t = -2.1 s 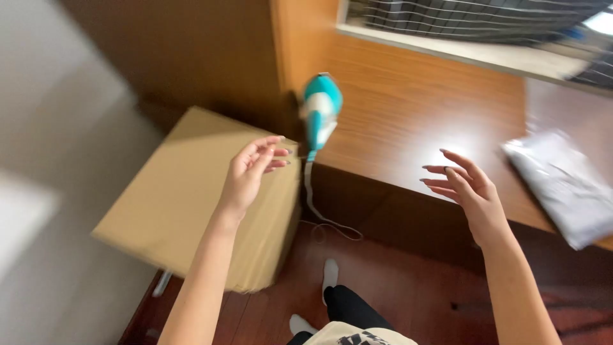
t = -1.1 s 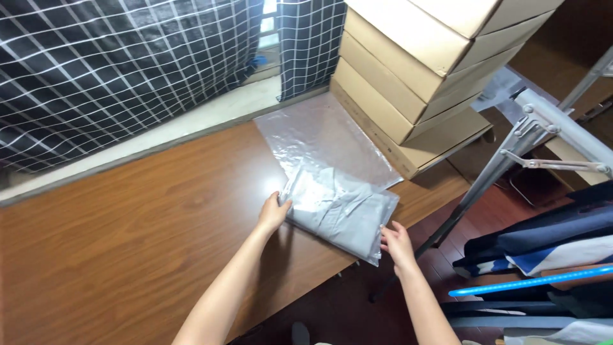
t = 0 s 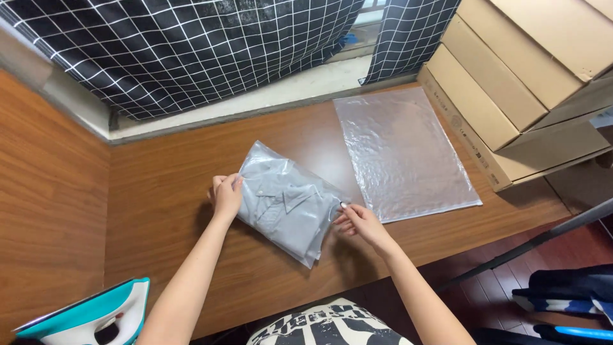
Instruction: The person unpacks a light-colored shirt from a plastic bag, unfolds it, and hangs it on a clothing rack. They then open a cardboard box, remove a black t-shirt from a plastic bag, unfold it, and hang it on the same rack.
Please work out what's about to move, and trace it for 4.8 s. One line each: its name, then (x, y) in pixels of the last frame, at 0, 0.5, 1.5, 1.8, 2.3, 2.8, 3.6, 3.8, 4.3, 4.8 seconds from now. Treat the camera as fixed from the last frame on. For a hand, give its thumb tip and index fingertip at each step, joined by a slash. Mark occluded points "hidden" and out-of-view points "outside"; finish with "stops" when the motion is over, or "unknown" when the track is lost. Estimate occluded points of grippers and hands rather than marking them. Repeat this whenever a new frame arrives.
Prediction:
light grey shirt: (284, 203) (293, 211) (296, 201) (280, 176) (240, 209) (226, 210) (228, 210) (235, 209) (242, 208) (241, 208)
clear plastic bag: (286, 203) (295, 210) (297, 200) (282, 176) (242, 207) (226, 208) (277, 202) (286, 201) stops
left hand: (241, 179)/(239, 176) (251, 174)/(250, 168) (276, 196)/(261, 192) (255, 168)/(261, 174) (220, 193)/(204, 203) (209, 198)/(197, 197) (276, 197)/(252, 176) (281, 195)/(259, 184) (227, 196)/(206, 189) (225, 199)/(204, 191)
right hand: (343, 206)/(337, 210) (370, 198)/(378, 186) (324, 193)/(324, 188) (282, 177)/(284, 160) (283, 202)/(288, 191) (263, 209)/(270, 214) (334, 174)/(342, 181) (354, 194)/(359, 185) (354, 183)/(355, 181) (362, 177)/(341, 182)

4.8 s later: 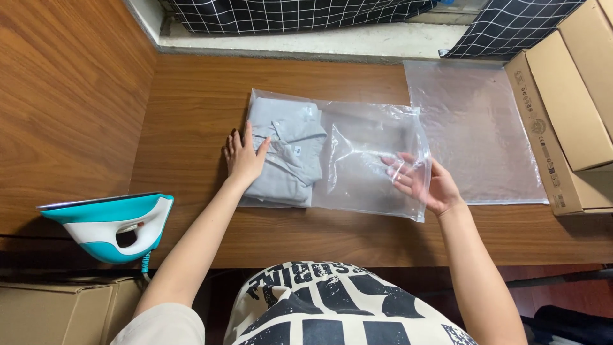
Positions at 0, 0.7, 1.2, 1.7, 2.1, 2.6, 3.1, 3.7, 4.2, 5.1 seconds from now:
light grey shirt: (283, 151) (285, 152) (286, 154) (286, 154) (287, 154) (286, 155) (287, 156) (287, 158) (287, 162) (343, 151)
clear plastic bag: (335, 155) (336, 156) (336, 157) (337, 158) (336, 158) (336, 159) (338, 159) (337, 162) (332, 163) (350, 163)
left hand: (269, 137)/(248, 123) (270, 140)/(250, 123) (271, 141)/(250, 125) (272, 142)/(251, 126) (272, 142)/(251, 126) (271, 144)/(251, 126) (272, 144)/(251, 127) (271, 145)/(252, 129) (251, 138)/(252, 145) (255, 131)/(258, 134)
right hand: (424, 154)/(399, 153) (393, 173)/(373, 165) (399, 168)/(374, 166) (403, 168)/(376, 167) (405, 170)/(378, 169) (406, 172)/(379, 170) (401, 174)/(378, 170) (354, 156)/(339, 148) (321, 157)/(318, 156) (360, 156)/(356, 158)

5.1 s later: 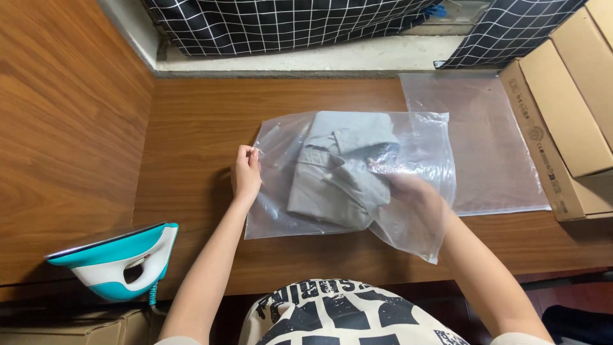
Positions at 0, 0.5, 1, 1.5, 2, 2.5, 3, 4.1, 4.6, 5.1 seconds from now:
light grey shirt: (343, 169) (414, 195) (445, 200) (446, 199) (446, 199) (446, 199) (446, 199) (446, 199) (444, 207) (381, 176)
clear plastic bag: (351, 178) (327, 185) (294, 172) (288, 169) (299, 170) (291, 179) (293, 179) (443, 143) (474, 169) (463, 146)
left hand: (254, 152)/(257, 154) (238, 141)/(240, 141) (221, 140)/(192, 134) (330, 188)/(324, 169) (220, 175)/(196, 163) (318, 148)/(313, 129) (222, 143)/(203, 131) (288, 137)/(276, 127) (419, 189)/(403, 185) (359, 154)/(348, 153)
right hand: (361, 174)/(356, 174) (442, 183)/(439, 174) (475, 191)/(493, 180) (331, 179)/(329, 161) (331, 177)/(331, 160) (321, 158)/(320, 141) (345, 156)/(361, 139) (525, 161)/(537, 160) (527, 214)/(533, 215) (494, 189)/(502, 195)

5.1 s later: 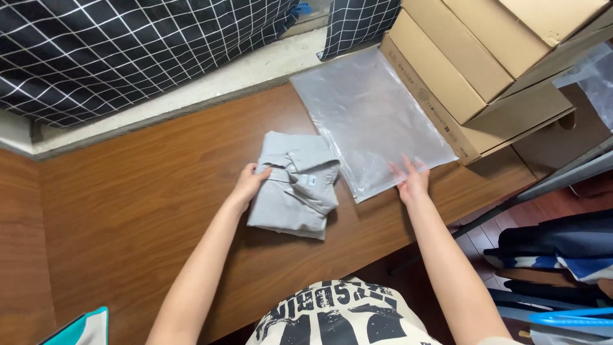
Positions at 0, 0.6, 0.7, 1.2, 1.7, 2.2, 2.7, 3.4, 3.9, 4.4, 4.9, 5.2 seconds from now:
light grey shirt: (295, 184) (262, 189) (264, 189) (235, 181) (239, 181) (246, 186) (237, 191) (245, 202) (243, 208) (233, 214) stops
left hand: (273, 168)/(266, 168) (239, 179)/(234, 180) (238, 178)/(234, 179) (218, 195)/(211, 205) (199, 205)/(184, 199) (224, 186)/(203, 169) (238, 206)/(222, 177) (230, 200)/(219, 173) (199, 199)/(208, 183) (198, 236)/(207, 220) (170, 182)/(162, 166) (217, 210)/(202, 206)
right hand: (405, 157)/(416, 158) (413, 167)/(421, 171) (416, 171)/(430, 174) (376, 165)/(389, 152) (289, 183)/(301, 172) (308, 187)/(317, 187) (277, 196)/(291, 183) (287, 194)/(288, 194) (310, 192)/(309, 179) (300, 197)/(289, 192) (276, 152)/(290, 118) (266, 202)/(260, 182)

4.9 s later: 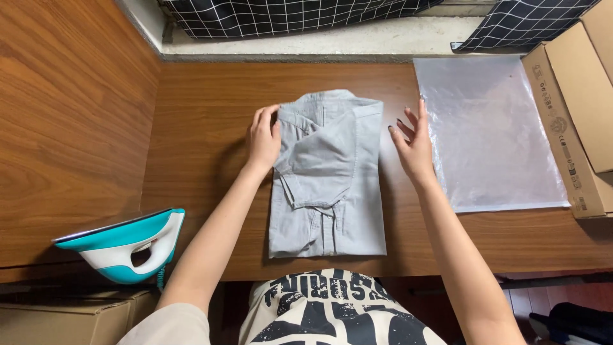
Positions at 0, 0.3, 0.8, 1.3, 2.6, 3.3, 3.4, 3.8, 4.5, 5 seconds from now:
light grey shirt: (328, 177) (327, 177) (328, 177) (341, 179) (336, 179) (339, 180) (336, 177) (325, 145) (322, 160) (319, 163)
left hand: (277, 122)/(278, 105) (305, 165)/(292, 156) (313, 163)/(304, 165) (334, 152)/(331, 142) (204, 153)/(199, 149) (307, 171)/(287, 147) (297, 165)/(285, 143) (274, 124)/(270, 112) (266, 123)/(274, 134) (270, 112)/(266, 98)
right hand: (392, 130)/(424, 100) (359, 175)/(360, 154) (327, 205)/(336, 161) (439, 166)/(459, 142) (378, 186)/(380, 164) (406, 174)/(432, 159) (405, 168)/(425, 158) (401, 133)/(408, 127) (433, 136)/(406, 146) (374, 135)/(373, 124)

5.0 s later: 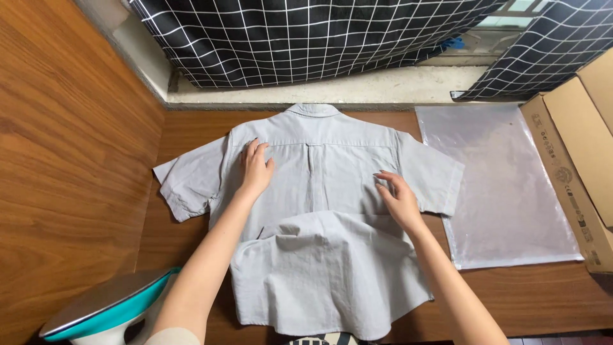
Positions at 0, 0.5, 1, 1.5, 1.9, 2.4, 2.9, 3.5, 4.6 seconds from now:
light grey shirt: (321, 213) (318, 203) (333, 221) (351, 264) (405, 342) outside outside outside outside
left hand: (271, 159)/(267, 145) (284, 137)/(272, 123) (340, 186)/(331, 180) (357, 196)/(374, 137) (382, 283)/(380, 279) outside outside outside outside
right hand: (377, 186)/(375, 175) (356, 162)/(358, 142) (321, 161)/(325, 165) (390, 224)/(384, 213) (475, 303)/(468, 300) outside outside unknown

